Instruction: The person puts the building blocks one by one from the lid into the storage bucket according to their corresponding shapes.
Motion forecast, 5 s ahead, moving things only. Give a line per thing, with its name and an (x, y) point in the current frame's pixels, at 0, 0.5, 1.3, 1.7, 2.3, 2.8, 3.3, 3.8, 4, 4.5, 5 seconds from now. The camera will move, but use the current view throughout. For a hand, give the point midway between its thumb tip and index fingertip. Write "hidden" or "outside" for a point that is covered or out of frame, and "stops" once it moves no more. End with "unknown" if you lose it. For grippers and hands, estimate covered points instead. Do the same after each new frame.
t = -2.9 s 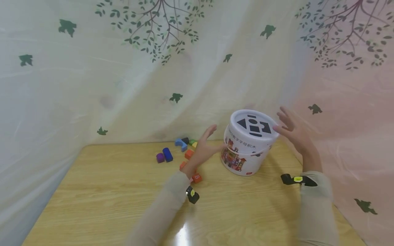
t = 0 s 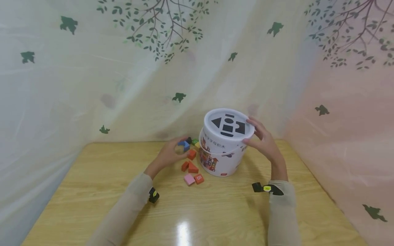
orange cube block: (192, 154) (192, 154) (193, 154) (192, 154) (188, 146) (189, 127) (207, 117) (223, 122) (227, 123) (229, 125) (230, 126)
left hand: (189, 146) (194, 152) (194, 154) (193, 154) (189, 146) (189, 126) (206, 116) (224, 121) (227, 123) (230, 125) (230, 126)

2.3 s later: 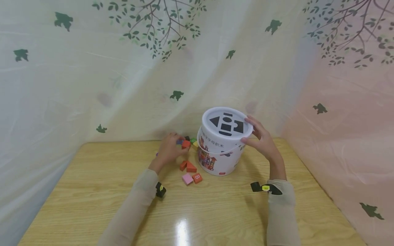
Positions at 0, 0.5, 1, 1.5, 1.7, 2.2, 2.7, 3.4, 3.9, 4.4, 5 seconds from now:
orange cube block: (186, 145) (186, 126) (204, 115) (221, 120) (224, 122) (227, 124) (228, 125) (227, 125) (227, 126) hidden hidden
left hand: (188, 145) (187, 125) (204, 115) (222, 120) (225, 121) (228, 124) (228, 125) (227, 125) (227, 125) (228, 124) (220, 121)

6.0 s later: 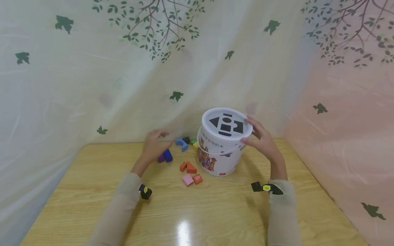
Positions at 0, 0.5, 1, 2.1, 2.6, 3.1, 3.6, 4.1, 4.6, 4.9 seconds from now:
short purple cylinder block: (161, 159) (161, 159) (161, 159) (155, 155) (155, 155) (157, 146) (168, 130) (192, 113) (214, 110) (221, 111)
left hand: (171, 138) (163, 144) (160, 152) (159, 156) (158, 156) (162, 145) (172, 129) (195, 113) (218, 110) (225, 110)

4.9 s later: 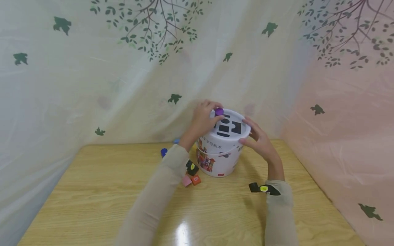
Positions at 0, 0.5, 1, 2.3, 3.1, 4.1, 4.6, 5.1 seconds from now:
short purple cylinder block: (219, 112) (225, 115) (228, 117) hidden hidden hidden hidden hidden
left hand: (223, 112) (229, 114) (233, 116) (229, 116) (228, 114) (192, 115) (175, 125) (166, 142)

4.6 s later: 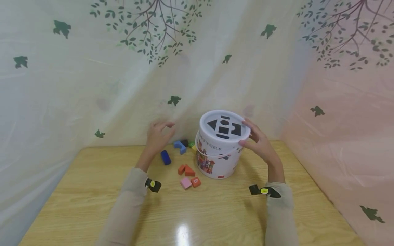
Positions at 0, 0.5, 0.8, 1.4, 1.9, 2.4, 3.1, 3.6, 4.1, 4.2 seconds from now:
long dark blue cylinder block: (166, 157) (166, 157) (166, 157) (168, 157) (170, 155) (172, 155) (169, 150) (169, 140) (175, 124) (177, 121)
left hand: (175, 127) (165, 143) (164, 150) (168, 154) (171, 156) (172, 156) (171, 151) (171, 140) (176, 124) (178, 121)

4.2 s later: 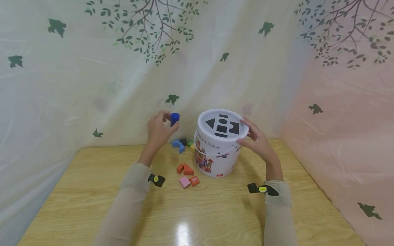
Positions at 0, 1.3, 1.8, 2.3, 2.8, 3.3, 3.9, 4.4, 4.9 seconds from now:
long dark blue cylinder block: (174, 120) (218, 108) (225, 110) (226, 113) (226, 115) hidden hidden hidden hidden
left hand: (176, 120) (219, 108) (226, 109) (227, 112) (227, 113) (225, 112) (224, 112) (212, 114) (195, 115)

